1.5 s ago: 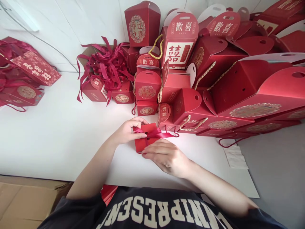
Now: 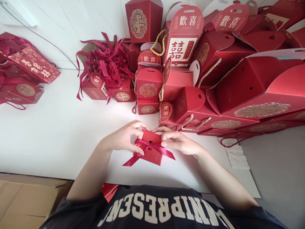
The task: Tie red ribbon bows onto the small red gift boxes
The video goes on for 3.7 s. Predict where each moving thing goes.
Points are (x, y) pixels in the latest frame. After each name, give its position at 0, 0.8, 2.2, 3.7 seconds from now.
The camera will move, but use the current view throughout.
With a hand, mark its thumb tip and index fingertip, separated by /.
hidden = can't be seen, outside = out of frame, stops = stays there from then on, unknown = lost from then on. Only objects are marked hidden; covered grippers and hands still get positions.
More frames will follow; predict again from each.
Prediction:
left hand: (145, 156)/(138, 147) (143, 149)/(134, 144) (156, 147)/(140, 140) (147, 129)/(140, 134)
right hand: (161, 144)/(167, 149) (166, 140)/(164, 141) (163, 148)/(167, 150) (155, 173)/(141, 169)

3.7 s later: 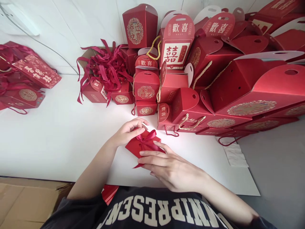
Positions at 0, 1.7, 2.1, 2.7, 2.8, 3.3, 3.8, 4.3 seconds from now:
small red gift box with gold emblem and tied bow: (142, 144) outside stops
small red gift box with double-happiness label: (95, 91) (93, 90) (87, 108) (138, 135) (139, 135) (140, 135) (142, 137) (144, 137)
red satin ribbon: hidden hidden hidden (126, 147) (129, 146) (148, 116) (146, 120) (151, 117)
left hand: (145, 129)/(138, 134) (99, 93)/(76, 86) (88, 119)/(75, 107) (134, 141)/(139, 119) (136, 134)/(141, 121) (134, 128)/(139, 124) (137, 128)/(144, 124) (142, 124)/(138, 134)
right hand: (154, 172)/(140, 169) (166, 161)/(165, 166) (166, 161)/(167, 166) (147, 132)/(145, 132) (147, 130)/(143, 128) (153, 120)/(146, 122) (139, 138)/(144, 139) (148, 131)/(156, 138)

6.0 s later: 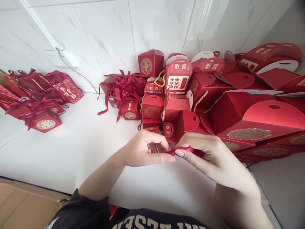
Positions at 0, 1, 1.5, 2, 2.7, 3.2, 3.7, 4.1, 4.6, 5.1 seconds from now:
red satin ribbon: (183, 151) (169, 146) (182, 148) (154, 173) (174, 177) (173, 176) (171, 175) (167, 172) stops
left hand: (174, 159)/(167, 159) (165, 165)/(160, 159) (161, 170)/(153, 169) (145, 125)/(154, 127) (148, 132)/(151, 134) (149, 134)/(152, 137) (154, 132)/(151, 137) (150, 126)/(153, 126) (146, 127)/(148, 126) (144, 130)/(147, 130)
right hand: (179, 153)/(179, 159) (178, 134)/(176, 145) (222, 120)/(208, 126) (198, 202)/(179, 180) (155, 145)/(162, 160) (154, 139)/(160, 153) (156, 138)/(159, 148) (156, 135)/(150, 134) (150, 135)/(144, 141) (148, 134)/(143, 139)

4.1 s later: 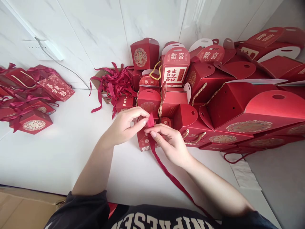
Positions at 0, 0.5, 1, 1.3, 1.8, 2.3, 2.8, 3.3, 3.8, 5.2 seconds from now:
small red gift box with double-happiness label: (147, 139) (145, 137) (145, 139) (145, 140) (146, 139) (147, 140) (148, 146) (146, 150) (147, 157) (148, 156)
red satin ribbon: (165, 170) (164, 168) (164, 169) (165, 169) (143, 130) (156, 144) (158, 147) (155, 147) (157, 149) (150, 126)
left hand: (147, 123)/(149, 123) (142, 124)/(144, 122) (140, 127)/(144, 127) (142, 126)/(142, 129) (102, 113)/(98, 115) (141, 134)/(139, 133) (143, 147)/(136, 149) (130, 141)/(123, 145) (113, 154)/(118, 151) (152, 115)/(152, 118)
right hand: (153, 133)/(146, 132) (146, 132)/(141, 139) (144, 131)/(140, 137) (142, 130)/(138, 137) (163, 144)/(161, 145) (160, 150)/(161, 152) (161, 160)/(164, 161) (177, 147)/(176, 143) (188, 122)/(200, 109) (158, 119)/(162, 119)

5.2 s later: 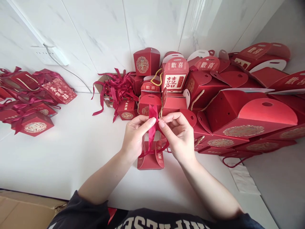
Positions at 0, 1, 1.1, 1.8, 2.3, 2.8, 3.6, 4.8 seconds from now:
small red gift box with double-happiness label: (151, 156) (151, 156) (151, 156) (157, 159) (158, 159) (159, 161) (156, 161) (159, 161)
red satin ribbon: (152, 128) (162, 133) (163, 133) (171, 132) (169, 135) (167, 135) (154, 139) (164, 148)
left hand: (155, 119)/(154, 121) (161, 140)/(163, 126) (152, 161)/(165, 134) (155, 166)/(161, 153) (156, 162)/(160, 158) (160, 161)/(164, 158) (161, 159)/(160, 159) (162, 156)/(158, 160)
right hand: (160, 123)/(164, 122) (168, 122)/(168, 125) (175, 119)/(175, 124) (182, 116)/(183, 121) (180, 121)/(181, 126) (175, 123)/(176, 128) (166, 153)/(166, 157) (175, 151)/(176, 143)

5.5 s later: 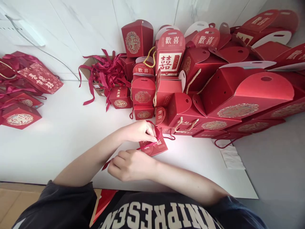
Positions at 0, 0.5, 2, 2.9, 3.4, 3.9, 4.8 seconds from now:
small red gift box with double-happiness label: (154, 144) hidden (150, 147) (148, 146) (148, 147) (149, 141) (149, 141)
red satin ribbon: (147, 146) (147, 145) (159, 139) (142, 146) (152, 146) (152, 147) (147, 145)
right hand: (117, 163)/(118, 168) (155, 141)/(159, 144) (226, 144)/(194, 137) (158, 154)/(154, 158) (157, 153)/(154, 155) (156, 138)/(152, 139) (155, 137)/(151, 134)

